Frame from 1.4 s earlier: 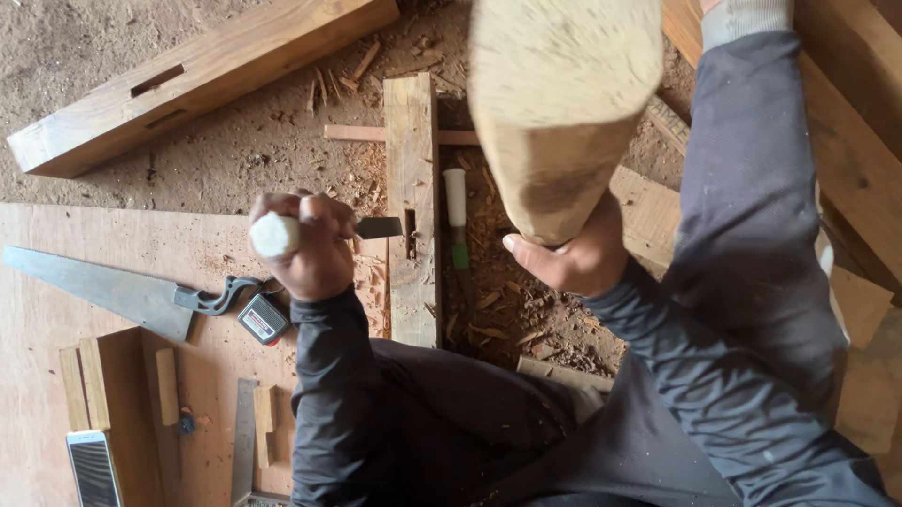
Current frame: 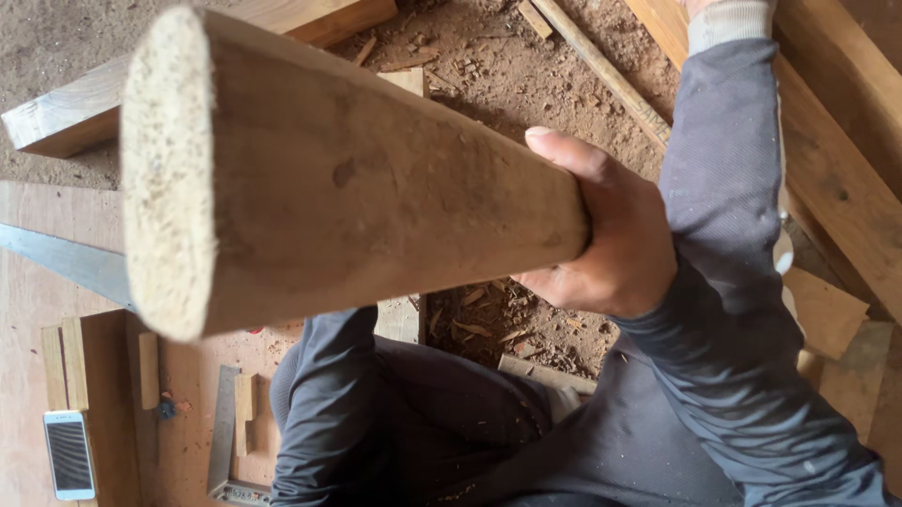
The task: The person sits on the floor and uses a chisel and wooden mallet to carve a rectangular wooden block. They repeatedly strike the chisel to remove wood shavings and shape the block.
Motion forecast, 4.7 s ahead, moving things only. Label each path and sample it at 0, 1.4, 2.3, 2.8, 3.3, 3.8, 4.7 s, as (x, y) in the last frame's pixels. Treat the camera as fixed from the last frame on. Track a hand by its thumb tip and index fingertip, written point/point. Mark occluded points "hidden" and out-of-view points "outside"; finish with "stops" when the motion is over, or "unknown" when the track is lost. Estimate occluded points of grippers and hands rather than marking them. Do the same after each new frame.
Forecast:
wooden mallet: (402, 190) (462, 153) (437, 172) (489, 190) (530, 166) (512, 175) (493, 204)
white-handled chisel: hidden hidden (373, 211) (371, 216) (318, 239) (353, 226) (364, 241)
left hand: (386, 211)/(361, 175) (396, 198)/(388, 167) (405, 195)/(394, 192) (394, 172)/(395, 170) (342, 203)/(331, 218) (378, 201)/(369, 216) (395, 213)/(393, 201)
right hand: (492, 247)/(542, 140) (495, 229)/(477, 147) (494, 209)/(478, 157) (505, 204)/(493, 142) (516, 192)/(556, 126) (507, 203)/(537, 134) (516, 225)/(501, 160)

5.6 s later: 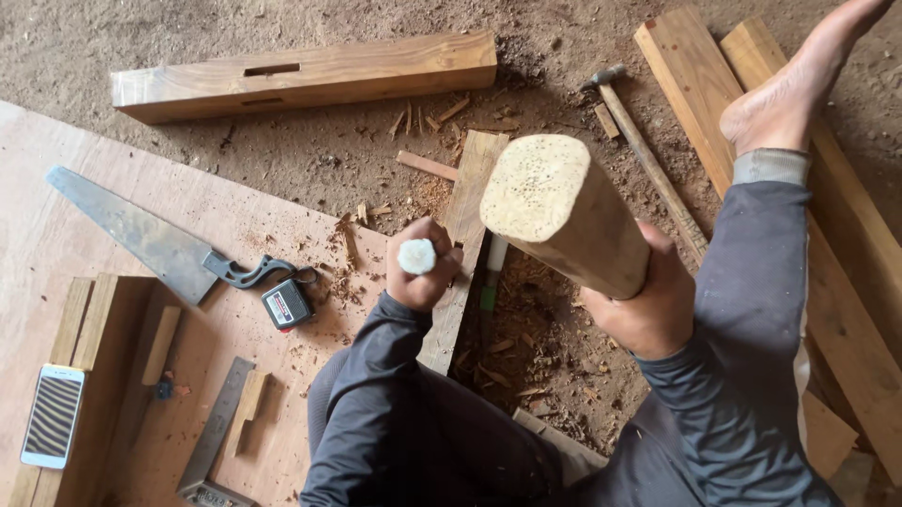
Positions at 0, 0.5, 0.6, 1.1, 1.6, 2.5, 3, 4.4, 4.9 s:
wooden mallet: (589, 239) (568, 257) (567, 249) (614, 214) (669, 201) (706, 175) (715, 170) (658, 199) (582, 227)
white-handled chisel: (424, 261) (441, 270) (435, 261) (444, 224) (392, 231) (369, 270) stops
white-handled chisel with green band: (489, 292) (489, 292) (489, 292) (489, 292) (489, 292) (489, 261) (397, 203) (456, 234) (444, 250)
left hand: (456, 256)/(442, 262) (463, 255)/(466, 253) (462, 257)/(462, 250) (462, 212)/(461, 204) (403, 214)/(380, 199) (501, 247)/(489, 217) (412, 161)/(401, 157) (504, 223)/(485, 231) (500, 219)/(490, 215)
right hand: (586, 272)/(631, 221) (593, 287)/(587, 216) (597, 287)/(595, 212) (593, 263)/(610, 226) (583, 235)/(606, 208) (598, 228)/(622, 198) (612, 215)/(649, 181) (575, 243)/(595, 207) (599, 256)/(606, 172)

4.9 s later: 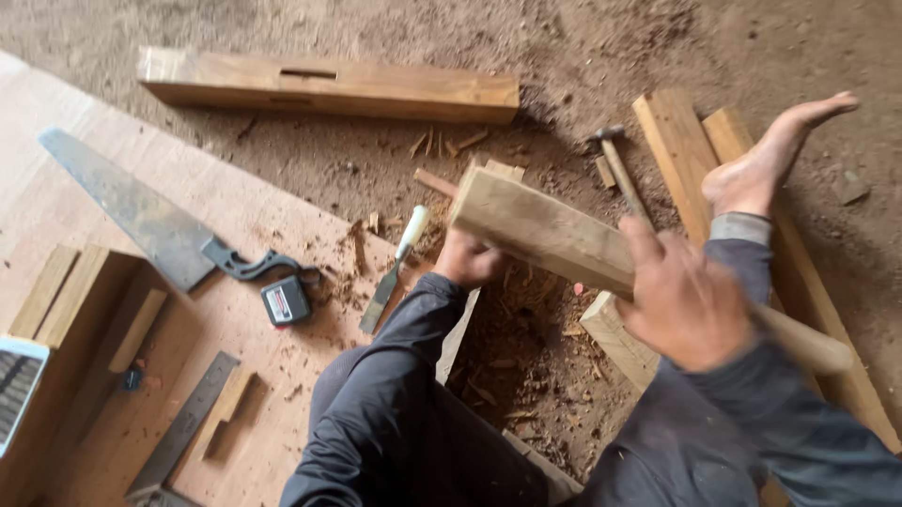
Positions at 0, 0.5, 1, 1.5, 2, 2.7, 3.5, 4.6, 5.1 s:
wooden mallet: (606, 255) (597, 262) (767, 262) (764, 274) (742, 215) (773, 288) (612, 285) (672, 330) (686, 275)
white-handled chisel with green band: (482, 256) (474, 249) (497, 177) (443, 249) (438, 181) (468, 219) (492, 257) (487, 237) (453, 276)
left hand: (528, 238)/(517, 235) (504, 238)/(513, 227) (515, 158)/(504, 161) (466, 222)/(454, 220) (469, 173)/(448, 162) (509, 215)/(484, 216) (519, 248)/(526, 220) (502, 240)/(507, 227) (474, 273)/(461, 273)
right hand: (616, 284)/(637, 210) (607, 303)/(626, 230) (640, 269)/(662, 250) (647, 272)/(717, 233) (632, 250)/(658, 225) (650, 294)/(709, 252) (624, 335)/(647, 257) (601, 344)/(648, 302) (576, 313)/(598, 290)

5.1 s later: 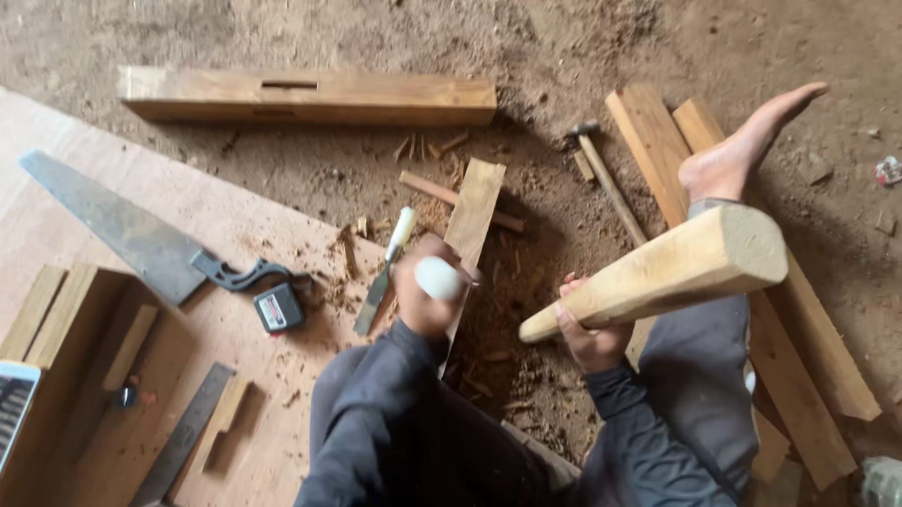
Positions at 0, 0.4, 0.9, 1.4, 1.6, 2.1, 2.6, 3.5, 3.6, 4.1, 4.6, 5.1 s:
wooden mallet: (662, 275) (678, 286) (640, 261) (561, 280) (650, 212) (718, 220) (614, 263) (661, 335) (659, 329) (648, 299) (554, 268) (679, 328)
white-handled chisel with green band: (445, 279) (417, 238) (449, 239) (459, 250) (460, 237) (471, 227) (477, 284) (428, 223) (432, 222) (459, 239) (446, 226) (407, 234)
left hand: (466, 275)/(454, 276) (422, 200)/(412, 209) (473, 218)/(459, 225) (489, 237)/(479, 233) (487, 234)/(476, 235) (498, 235)/(488, 230) (506, 260)/(498, 253) (456, 194)/(441, 209) (461, 199)/(446, 212) (488, 230)/(474, 232) (473, 226)/(471, 213) (426, 205)/(412, 203)
right hand: (562, 315)/(582, 291) (571, 313)/(602, 283) (550, 317)/(568, 292) (585, 320)/(604, 264) (630, 337)/(651, 312) (626, 349)/(664, 302) (596, 350)/(630, 312) (556, 349)/(582, 317) (559, 348)/(587, 315) (551, 353)/(579, 322) (572, 373)/(611, 318) (556, 345)/(587, 315)

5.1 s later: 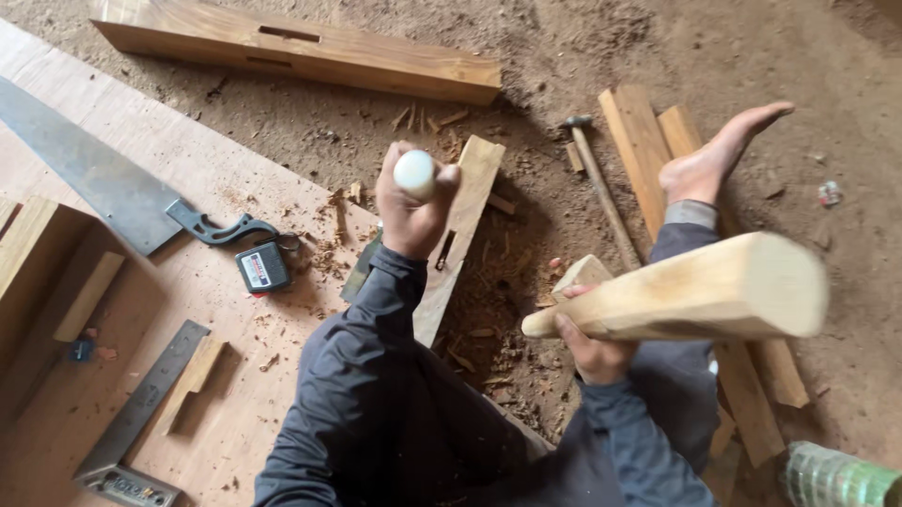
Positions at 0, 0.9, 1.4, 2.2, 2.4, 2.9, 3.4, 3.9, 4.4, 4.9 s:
wooden mallet: (679, 299) (612, 278) (603, 273) (579, 214) (535, 268) (618, 271) (574, 291) (576, 267) (651, 274) (658, 253)
white-handled chisel with green band: (426, 197) (458, 228) (451, 230) (443, 238) (455, 247) (474, 271) (448, 307) (461, 282) (464, 225) (454, 203)
left hand: (447, 168)/(432, 166) (479, 198)/(469, 204) (468, 207)/(460, 213) (477, 226)/(461, 227) (481, 243)/(473, 218) (506, 238)/(503, 238) (443, 327)/(447, 332) (460, 309)/(460, 288) (498, 203)/(481, 211) (472, 176)/(458, 189)
right hand: (560, 315)/(592, 286) (544, 307)/(576, 271) (541, 309)/(558, 288) (566, 319)/(599, 269) (560, 324)/(579, 272) (555, 290)/(572, 273) (529, 307)/(547, 288) (533, 297)/(552, 275) (561, 292)/(577, 265) (564, 281)/(584, 254)

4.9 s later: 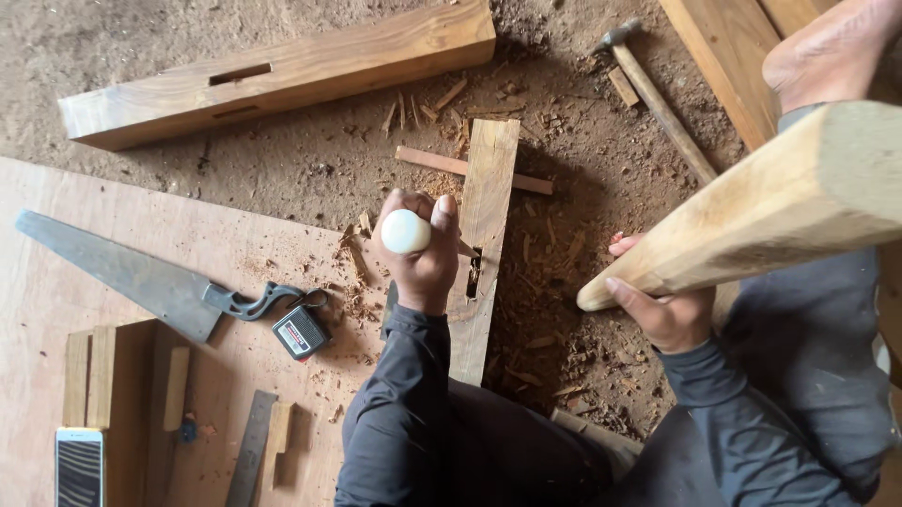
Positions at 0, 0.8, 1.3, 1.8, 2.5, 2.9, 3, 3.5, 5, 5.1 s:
wooden mallet: (747, 218) (679, 225) (687, 234) (695, 231) (764, 136) (647, 103) (579, 153) (713, 233) (752, 159) (760, 154)
white-handled chisel with green band: (434, 241) (493, 185) (431, 265) (439, 243) (468, 204) (476, 180) (477, 187) (430, 306) (479, 182) (496, 191)
left hand: (447, 199)/(435, 221) (513, 172)/(505, 159) (444, 232)/(434, 231) (454, 211)/(445, 222) (495, 166)/(488, 160) (499, 169)/(489, 165) (499, 171)/(493, 167) (431, 245)/(425, 229) (507, 171)/(505, 163) (517, 179)/(511, 169)
right hand: (611, 279)/(634, 237) (597, 297)/(608, 262) (592, 294)/(606, 262) (590, 297)/(603, 267) (696, 160)/(747, 99) (632, 206)/(615, 120) (628, 213)/(613, 121) (613, 300)/(640, 261) (644, 256)/(670, 214) (678, 212)/(709, 170)

